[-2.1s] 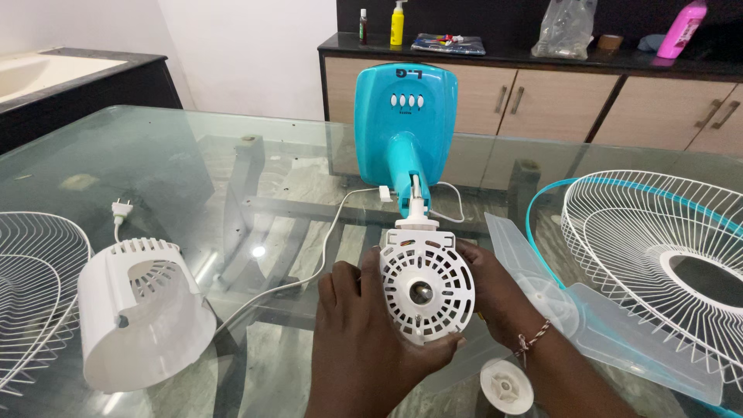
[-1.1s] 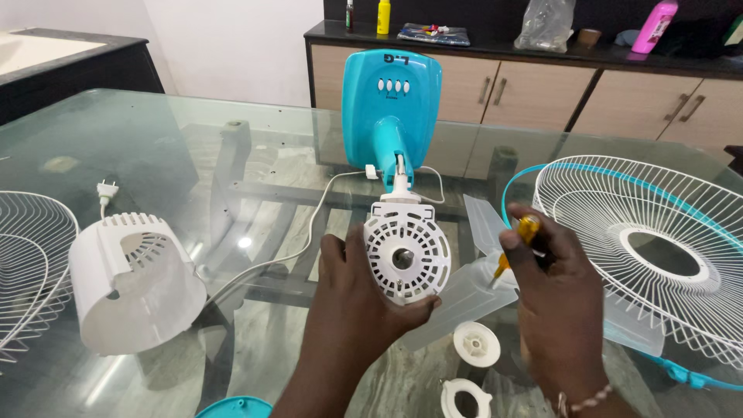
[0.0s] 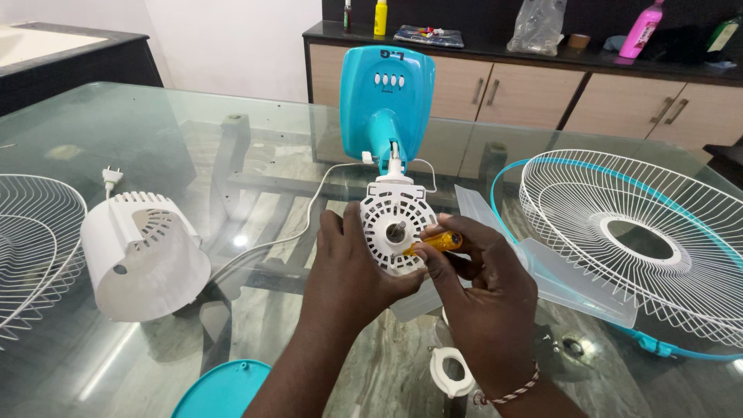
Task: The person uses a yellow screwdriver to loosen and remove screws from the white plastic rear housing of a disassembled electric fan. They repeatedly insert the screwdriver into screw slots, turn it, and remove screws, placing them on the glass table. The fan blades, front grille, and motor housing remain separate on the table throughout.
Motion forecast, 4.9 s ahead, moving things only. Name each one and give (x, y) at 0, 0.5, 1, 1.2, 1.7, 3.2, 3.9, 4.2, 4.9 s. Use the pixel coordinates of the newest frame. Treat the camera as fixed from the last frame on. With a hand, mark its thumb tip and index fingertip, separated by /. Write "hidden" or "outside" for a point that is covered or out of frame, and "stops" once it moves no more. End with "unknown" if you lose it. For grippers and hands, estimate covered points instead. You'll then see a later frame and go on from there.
yellow screwdriver: (434, 244) (419, 258) (415, 248) (410, 248) (403, 257) (405, 251) (407, 250) (404, 250) (441, 213)
right hand: (423, 254)/(443, 217) (413, 273)/(414, 241) (422, 256)/(413, 227) (416, 262)/(407, 225) (410, 276)/(396, 237) (420, 269)/(390, 235) (412, 265)/(396, 235) (409, 269)/(395, 236) (415, 209)/(419, 208)

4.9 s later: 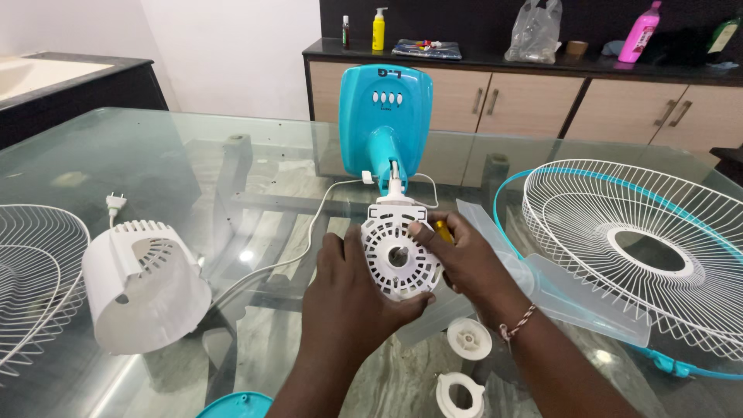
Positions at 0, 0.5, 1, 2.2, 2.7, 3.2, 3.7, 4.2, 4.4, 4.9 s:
left hand: (426, 306)/(358, 227) (429, 305)/(361, 225) (335, 262)/(336, 233) (394, 244)/(389, 233) (401, 243)/(380, 234) (398, 246)/(380, 236) (390, 243)/(381, 231) (391, 241)/(379, 231) (393, 238)/(386, 230) (393, 244)/(392, 232)

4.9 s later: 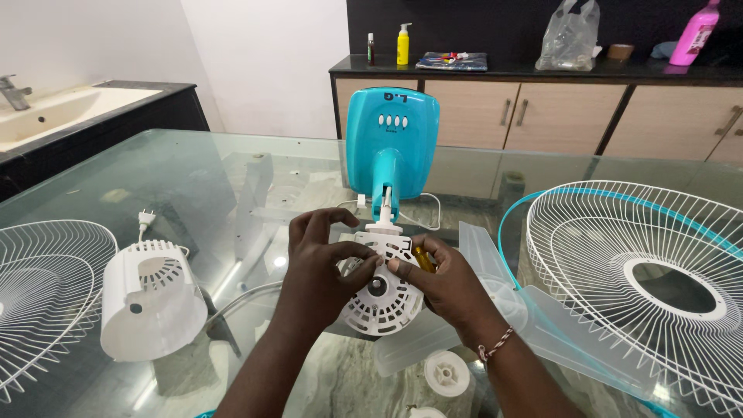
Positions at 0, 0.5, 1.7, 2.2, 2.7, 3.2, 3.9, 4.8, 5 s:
left hand: (371, 267)/(369, 255) (374, 267)/(368, 259) (375, 259)/(370, 251) (375, 261)/(371, 256) (379, 261)/(367, 260) (372, 261)/(363, 257) (378, 258)/(359, 249) (375, 256)/(361, 230) (380, 257)/(370, 243)
right hand: (391, 262)/(394, 252) (390, 264)/(394, 254) (392, 262)/(394, 253) (398, 251)/(392, 248) (399, 250)/(395, 251) (395, 250)/(389, 250) (398, 250)/(396, 251) (395, 253)/(403, 236) (396, 250)/(398, 235)

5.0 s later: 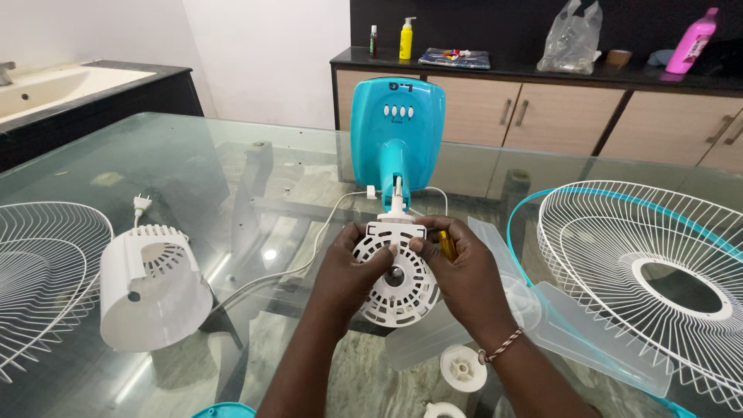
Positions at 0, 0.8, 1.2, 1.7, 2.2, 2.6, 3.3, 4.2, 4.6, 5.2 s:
yellow screwdriver: (447, 244) (456, 242) (489, 225) (475, 211) (469, 216) (463, 222) (451, 243) (454, 248) (462, 253) (453, 259)
teal fan body with white slotted motor plate: (397, 203) (397, 202) (414, 201) (419, 203) (421, 202) (422, 202) (419, 200) (420, 205) stops
small metal screw: (394, 247) (399, 248) (420, 248) (430, 248) (431, 247) hidden hidden hidden hidden hidden
left hand: (394, 249)/(382, 235) (399, 250)/(395, 238) (418, 250)/(414, 236) stops
right hand: (413, 242)/(414, 228) (424, 235)/(427, 225) (491, 215)/(478, 195) (474, 201)/(491, 178) (460, 211)/(480, 188) (441, 233)/(457, 201) (454, 251)/(447, 218) (432, 255)/(472, 242) (448, 257)/(464, 234) (451, 262)/(465, 250)

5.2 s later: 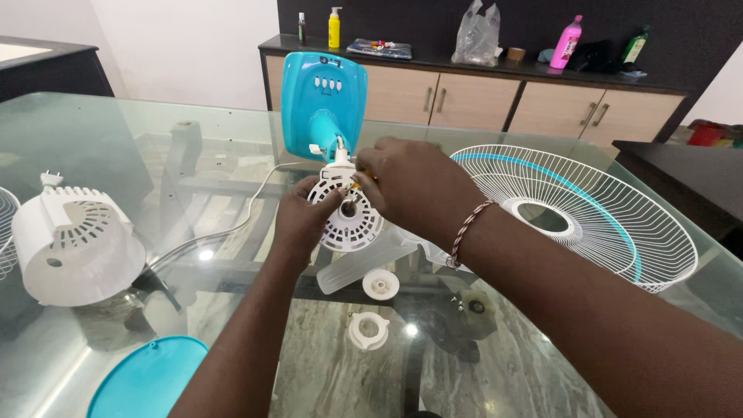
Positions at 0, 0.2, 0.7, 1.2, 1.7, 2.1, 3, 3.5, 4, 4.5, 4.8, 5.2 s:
yellow screwdriver: (360, 182) (359, 186) (360, 177) (361, 169) (361, 169) (370, 163) hidden hidden hidden hidden (357, 182) (359, 183)
right hand: (357, 182)/(369, 176) (360, 183)/(371, 180) (348, 177)/(371, 179) (352, 179)/(367, 172) (351, 180)/(360, 159) (361, 170)/(381, 169) (354, 174)/(379, 179) (364, 177)/(371, 170) (352, 190)/(365, 181) (361, 180)/(375, 178) (368, 172)/(381, 176) (368, 194)/(388, 195)

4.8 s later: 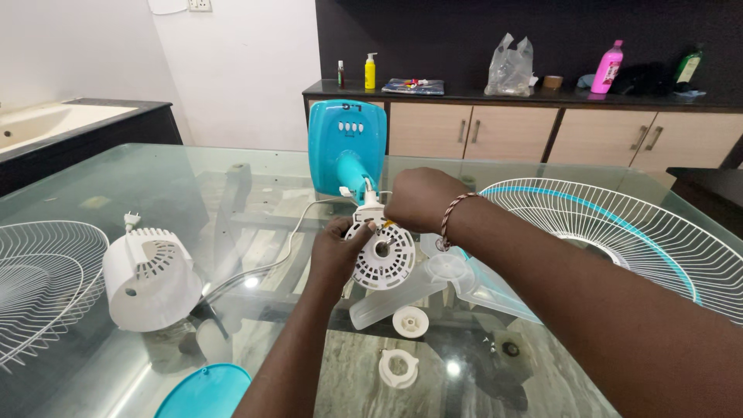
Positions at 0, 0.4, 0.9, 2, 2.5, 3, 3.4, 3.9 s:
yellow screwdriver: (388, 223) (389, 224) (391, 226) (397, 232) (435, 249) (473, 240) (449, 256) (444, 259)
teal fan body with white slotted motor plate: (369, 196) (375, 199) (377, 198) (378, 201) (377, 198) (381, 199) stops
left hand: (373, 226)/(371, 226) (376, 229)/(372, 230) (377, 229)/(371, 233) (376, 229)/(373, 231) (372, 227)/(371, 229) (370, 231)/(372, 225) (357, 219)/(355, 214) (346, 228)/(342, 223)
right hand: (398, 214)/(411, 217) (398, 235)/(417, 235) (399, 224)/(423, 230) (401, 227)/(417, 240) (414, 260)/(433, 257) (462, 251)/(463, 261) (441, 263)/(447, 267) (435, 264)/(443, 268)

